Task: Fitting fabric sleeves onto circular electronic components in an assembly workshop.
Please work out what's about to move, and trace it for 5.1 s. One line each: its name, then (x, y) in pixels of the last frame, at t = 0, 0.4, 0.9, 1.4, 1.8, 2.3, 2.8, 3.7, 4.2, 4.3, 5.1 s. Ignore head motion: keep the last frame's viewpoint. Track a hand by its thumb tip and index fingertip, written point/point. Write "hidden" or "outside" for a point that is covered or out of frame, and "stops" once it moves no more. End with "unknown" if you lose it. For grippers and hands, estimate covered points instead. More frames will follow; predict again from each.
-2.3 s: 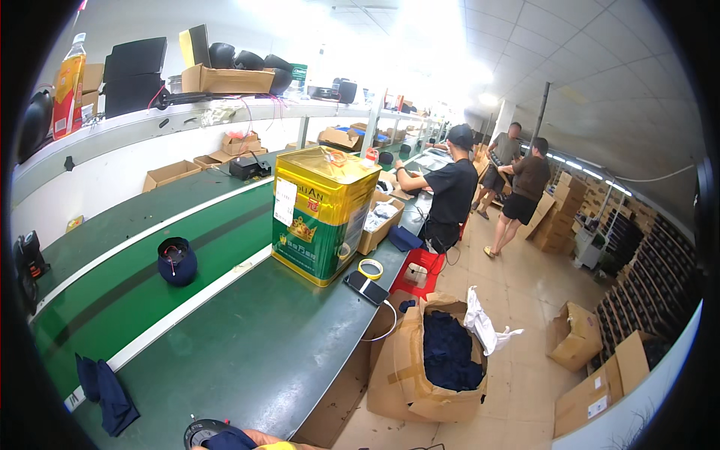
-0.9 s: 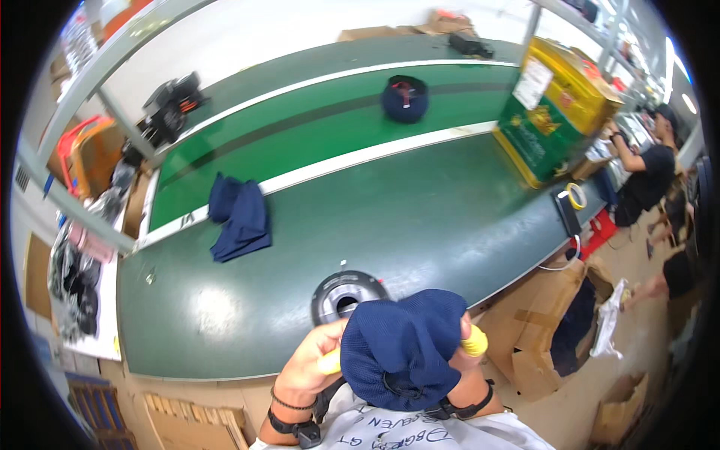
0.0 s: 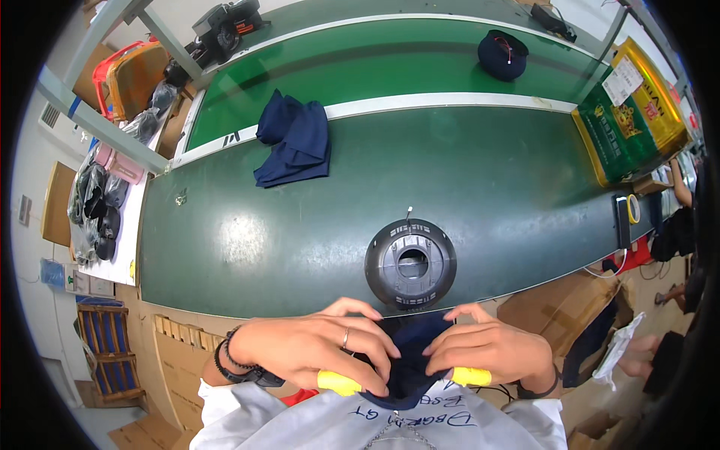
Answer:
navy fabric sleeve: (407, 358) (412, 324) (406, 359) (410, 362) (414, 358) (415, 355) (412, 334) (414, 293) (413, 294) (413, 295) (389, 299)
round black speaker housing: (411, 264) (411, 264) (411, 298) (410, 296) (410, 299) (411, 299) (411, 288) (414, 257) (417, 260) (416, 261) (387, 258)
left hand: (365, 381)/(384, 372) (376, 339)/(384, 328) (387, 349)/(394, 340) (350, 383)/(377, 368) (363, 354)/(377, 343) (368, 356)/(377, 340) (373, 334)/(368, 319) (377, 271)/(363, 271) (375, 267)/(365, 268) (374, 267)/(365, 269) (355, 279)/(350, 246)
right hand: (439, 373)/(437, 362) (448, 333)/(451, 323) (433, 356)/(430, 346) (449, 376)/(450, 363) (451, 345)/(448, 334) (452, 349)/(453, 330) (447, 330)/(461, 312) (456, 277)/(470, 277) (455, 273)/(465, 276) (454, 275)/(463, 277) (435, 266)/(437, 271)

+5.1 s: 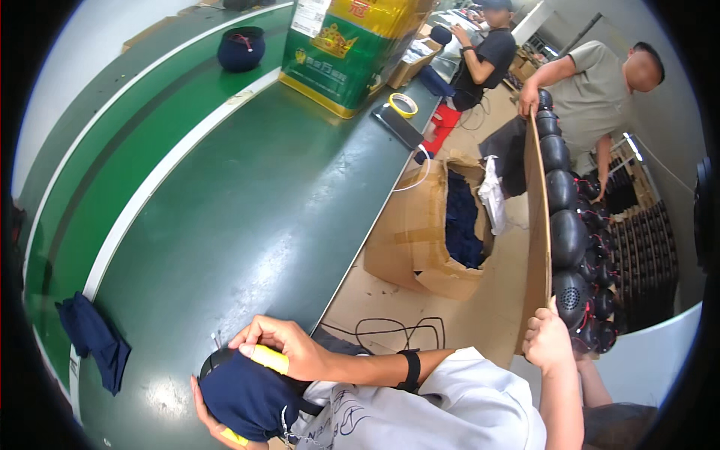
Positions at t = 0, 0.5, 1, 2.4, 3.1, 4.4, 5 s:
navy fabric sleeve: (250, 397) (241, 400) (189, 423) hidden hidden hidden hidden
round black speaker housing: (219, 366) (227, 361) (178, 390) outside outside hidden hidden
left hand: (217, 406)/(192, 382) (246, 416)/(199, 383) (169, 447)/(160, 400) unknown
right hand: (246, 349)/(253, 348) (256, 356)/(258, 350) (210, 390)/(221, 387) unknown

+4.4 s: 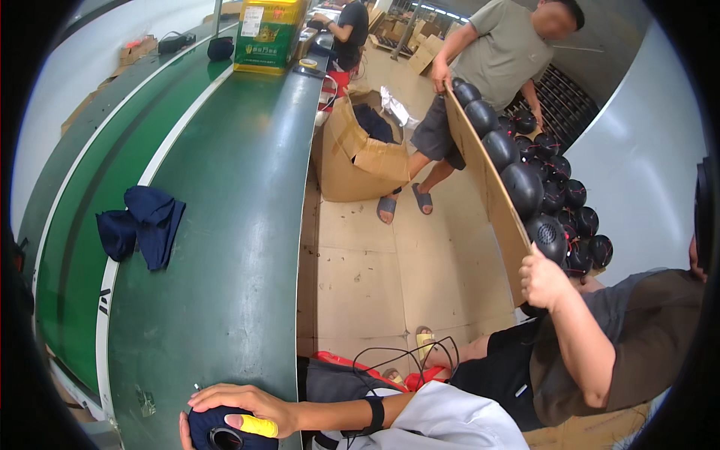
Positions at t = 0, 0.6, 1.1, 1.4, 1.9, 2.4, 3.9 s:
navy fabric sleeve: (231, 431) (293, 435) (290, 412) (255, 410) (250, 386) (271, 419) (263, 445)
round black speaker housing: (227, 438) (311, 449) (305, 415) (255, 409) (244, 378) (268, 411) (259, 439)
left hand: outside/(182, 416) outside/(221, 433) outside/(219, 414) (208, 442)/(196, 404) (225, 418)/(204, 387) (215, 438)/(238, 421) outside/(245, 448)
right hand: (227, 425)/(197, 406) (373, 370)/(384, 374) (373, 377)/(379, 377) (326, 368)/(330, 365) (253, 400)/(238, 367) (299, 443)/(277, 423) outside

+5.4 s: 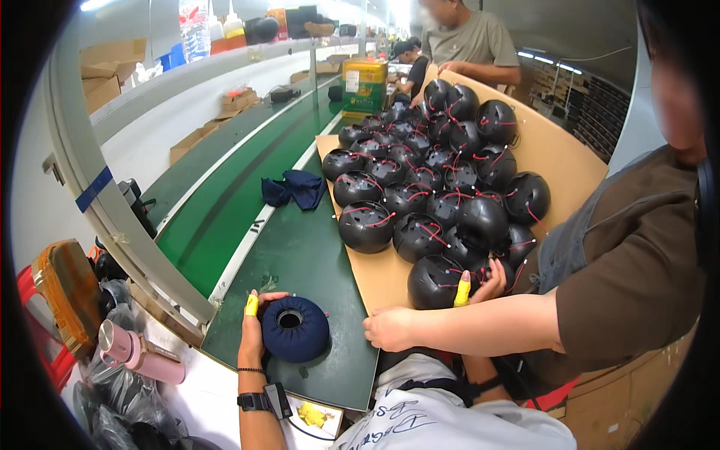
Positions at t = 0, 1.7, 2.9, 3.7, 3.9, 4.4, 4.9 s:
navy fabric sleeve: (295, 328) (350, 346) stops
round black speaker housing: (291, 321) (318, 331) hidden hidden hidden hidden hidden
round black speaker housing with red wire: (491, 279) (492, 284) (467, 242) (450, 241) (453, 244) (465, 249) (462, 253)
round black speaker housing with red wire: (436, 282) (459, 260) (445, 235) (421, 240) (423, 241) (436, 238) (436, 238)
left hand: (251, 289)/(285, 296) (481, 290)/(515, 274) (421, 271)/(449, 226) (375, 273)/(401, 214) (376, 277)/(396, 217) (394, 270)/(384, 226) (400, 285)/(406, 223)
right hand: (375, 313)/(370, 302) (376, 268)/(390, 258) (431, 281)/(445, 251) (421, 281)/(440, 243) (431, 280)/(453, 239) (459, 269)/(490, 244) (457, 269)/(484, 243)

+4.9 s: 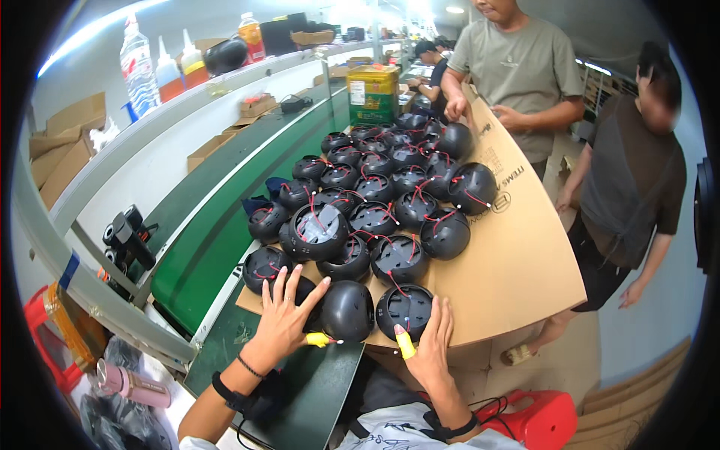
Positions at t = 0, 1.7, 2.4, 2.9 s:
round black speaker housing with red wire: (405, 313) (420, 308) stops
round black speaker housing with red wire: (347, 312) (353, 292) (355, 295) (372, 298)
left hand: (326, 341)/(328, 281) (333, 331)/(326, 279) (336, 324)/(314, 270) (352, 331)/(348, 275)
right hand: (399, 330)/(440, 300) (458, 409)/(461, 410) (454, 393)/(458, 390) (471, 390)/(474, 384)

